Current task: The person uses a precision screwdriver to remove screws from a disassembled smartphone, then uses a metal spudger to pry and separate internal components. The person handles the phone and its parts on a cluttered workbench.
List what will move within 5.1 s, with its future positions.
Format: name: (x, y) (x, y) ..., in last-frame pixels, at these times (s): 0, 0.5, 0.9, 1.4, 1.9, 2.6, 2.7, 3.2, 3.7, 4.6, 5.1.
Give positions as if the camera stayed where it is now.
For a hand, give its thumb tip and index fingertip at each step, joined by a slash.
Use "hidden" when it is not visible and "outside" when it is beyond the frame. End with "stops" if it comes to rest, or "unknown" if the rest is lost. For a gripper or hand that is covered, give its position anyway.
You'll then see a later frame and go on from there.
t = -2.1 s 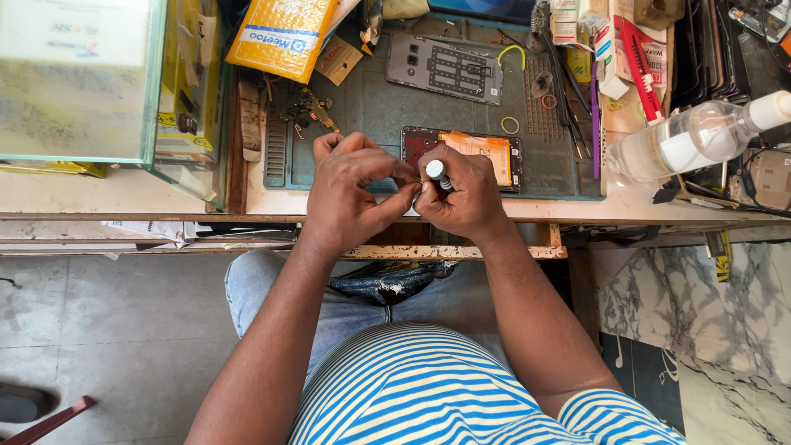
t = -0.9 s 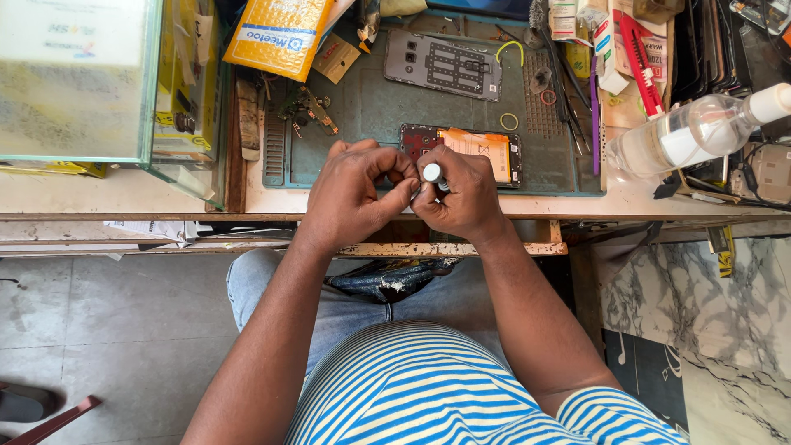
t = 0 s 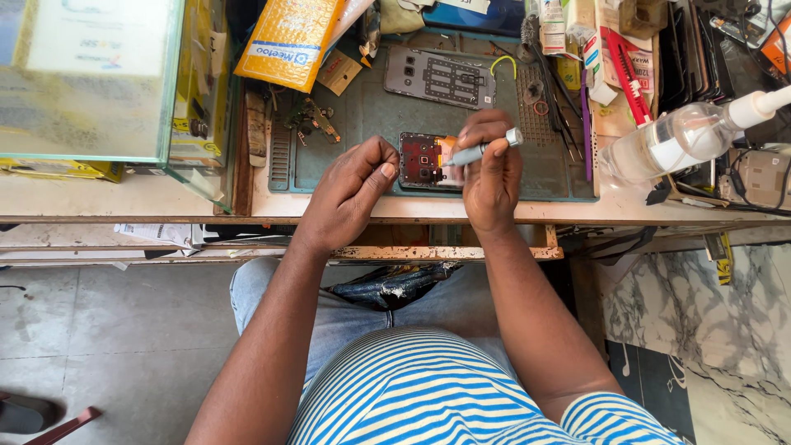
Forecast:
silver precision screwdriver: (480, 151) (483, 140) (541, 142) (575, 176) (579, 172) (677, 197) (673, 195) (589, 206) (413, 235) (435, 223) (435, 231)
left hand: (387, 172)/(381, 179) (420, 152)/(413, 157) (480, 156)/(471, 161) (485, 190)/(472, 195) (490, 191)/(475, 198) (498, 234)/(522, 204) (477, 242)/(499, 214) (383, 249)/(392, 230) (353, 264)/(356, 252) (375, 248)/(376, 234) (389, 253)/(375, 240)
right hand: (496, 153)/(464, 152) (471, 151)/(505, 100) (535, 150)/(566, 104) (551, 191)/(598, 124) (564, 188)/(630, 99) (597, 218)/(732, 98) (584, 225)/(709, 114) (519, 237)/(588, 128) (391, 256)/(414, 178) (411, 237)/(429, 170) (412, 250)/(438, 186)

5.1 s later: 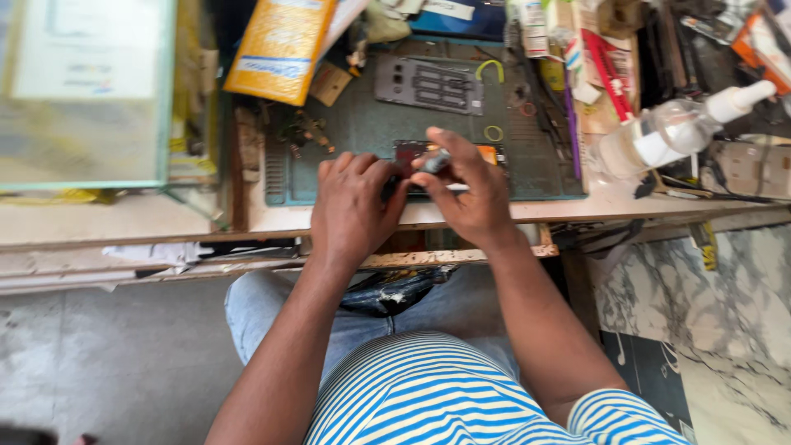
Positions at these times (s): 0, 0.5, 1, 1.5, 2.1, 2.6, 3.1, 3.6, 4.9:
silver precision screwdriver: (434, 163) (518, 58) (515, 46) (535, 49) (518, 50) (534, 53) (510, 89) (488, 110) (491, 117)
left hand: (405, 182)/(396, 174) (416, 193)/(397, 183) (429, 180)/(410, 172) (429, 178)/(412, 170) (425, 179)/(409, 172) (429, 176)/(410, 170) (441, 169)/(430, 148) (448, 164)/(437, 155) (445, 165)/(440, 161)
right hand: (420, 179)/(435, 133) (497, 52)/(546, 5) (495, 37)/outside (514, 38)/outside (497, 36)/outside (512, 39)/outside (490, 90)/(532, 39) (468, 117)/(502, 66) (476, 129)/(504, 74)

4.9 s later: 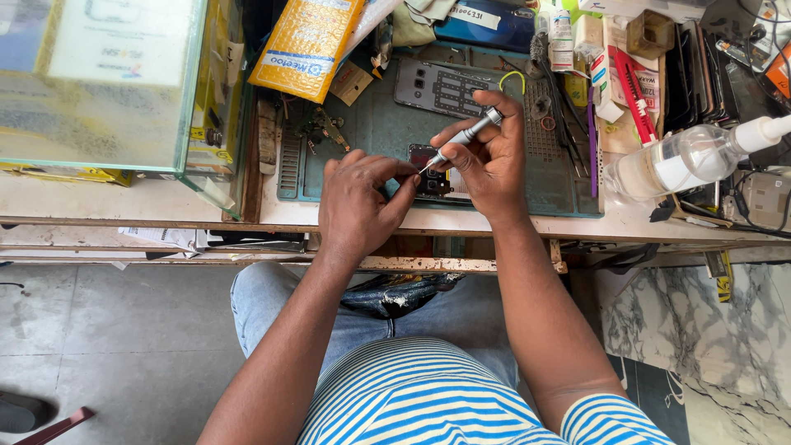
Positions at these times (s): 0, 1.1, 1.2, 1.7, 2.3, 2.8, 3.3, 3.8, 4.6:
silver precision screwdriver: (463, 137) (446, 150) (442, 154) (439, 152) (432, 142) (435, 156) (425, 155) (437, 143) (466, 151)
left hand: (416, 180)/(413, 175) (397, 177)/(394, 173) (398, 176)/(393, 172) (393, 176)/(391, 175) (397, 177)/(394, 172) (402, 180)/(395, 174) (404, 180)/(398, 175) (403, 176)/(396, 173) (405, 183)/(400, 174)
right hand: (448, 148)/(479, 96) (419, 166)/(444, 118) (416, 168)/(440, 119) (413, 168)/(438, 113) (413, 158)/(422, 112) (419, 163)/(434, 119) (415, 162)/(414, 121) (417, 159)/(433, 110) (448, 160)/(495, 113)

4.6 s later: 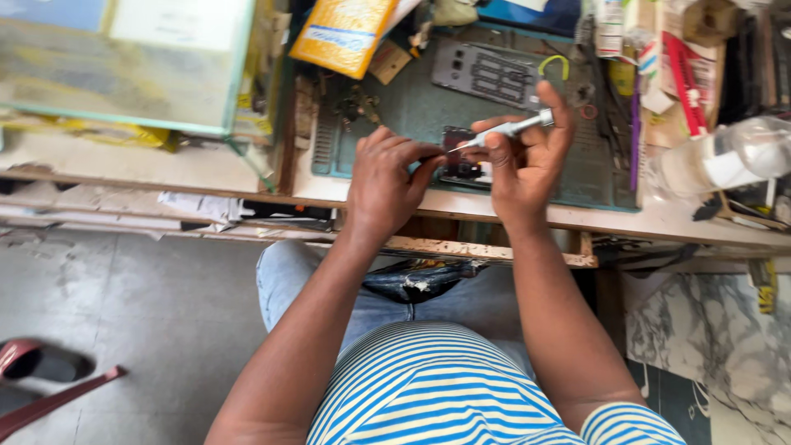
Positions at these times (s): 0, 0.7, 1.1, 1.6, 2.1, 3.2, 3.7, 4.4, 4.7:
silver precision screwdriver: (507, 130) (492, 139) (497, 137) (489, 118) (469, 119) (470, 112) (470, 114) (565, 69) (560, 62)
left hand: (441, 161)/(436, 153) (444, 165)/(443, 154) (450, 165)/(442, 146) stops
right hand: (488, 138)/(540, 92) (481, 148)/(520, 99) (483, 143)/(526, 98) (469, 129)/(507, 75) (455, 135)/(473, 75) (450, 127)/(474, 63) (454, 125)/(469, 73) (532, 67)/(597, 10) (535, 58)/(585, 11)

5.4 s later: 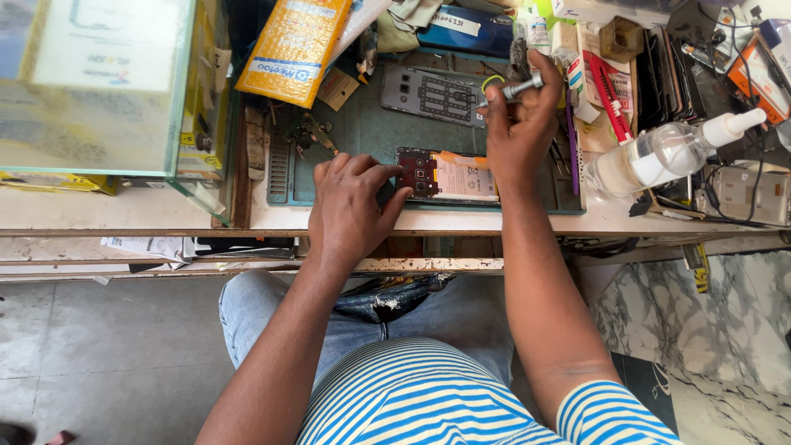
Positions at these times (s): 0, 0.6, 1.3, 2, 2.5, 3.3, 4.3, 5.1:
silver precision screwdriver: (514, 90) (445, 148) (449, 147) (450, 146) (446, 147) (434, 146) (430, 148) (495, 135)
left hand: (405, 192)/(396, 170) (406, 189)/(400, 175) (404, 185)/(399, 180) (412, 184)/(402, 169) (411, 193)/(395, 170) (408, 192)/(395, 173) (394, 181)/(392, 171) (398, 181)/(392, 168)
right hand: (492, 83)/(537, 47) (425, 157)/(458, 108) (430, 155)/(463, 108) (436, 155)/(467, 110) (425, 153)/(454, 109) (416, 159)/(426, 105) (420, 153)/(432, 105) (481, 133)/(520, 95)

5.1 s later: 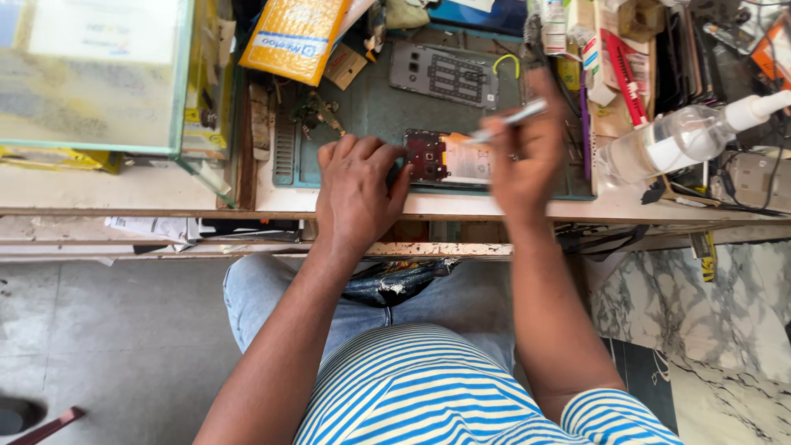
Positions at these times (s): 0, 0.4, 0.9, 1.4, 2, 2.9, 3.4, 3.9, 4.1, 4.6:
silver precision screwdriver: (509, 120) (527, 122) (532, 138) (539, 155) stops
grey phone back cover: (444, 74) (444, 74) (444, 74) (444, 74) (444, 74) (444, 74) (449, 65) (448, 67) (452, 66) (451, 35)
small black SIM tray: hidden hidden hidden hidden hidden (462, 92) (463, 112) stops
left hand: (408, 166)/(402, 153) (425, 181)/(417, 162) (426, 179)/(417, 157) (427, 179)/(419, 156) (428, 177)/(417, 157) (429, 172)/(420, 154) stops
right hand: (495, 118)/(538, 78) (514, 133)/(532, 101) (488, 162)/(494, 119) (471, 178)/(474, 139) (484, 79)/(489, 74) (452, 93)/(458, 86) (474, 54)/(461, 63) (426, 92)/(425, 48) (443, 91)/(453, 44) (478, 52)/(474, 38)

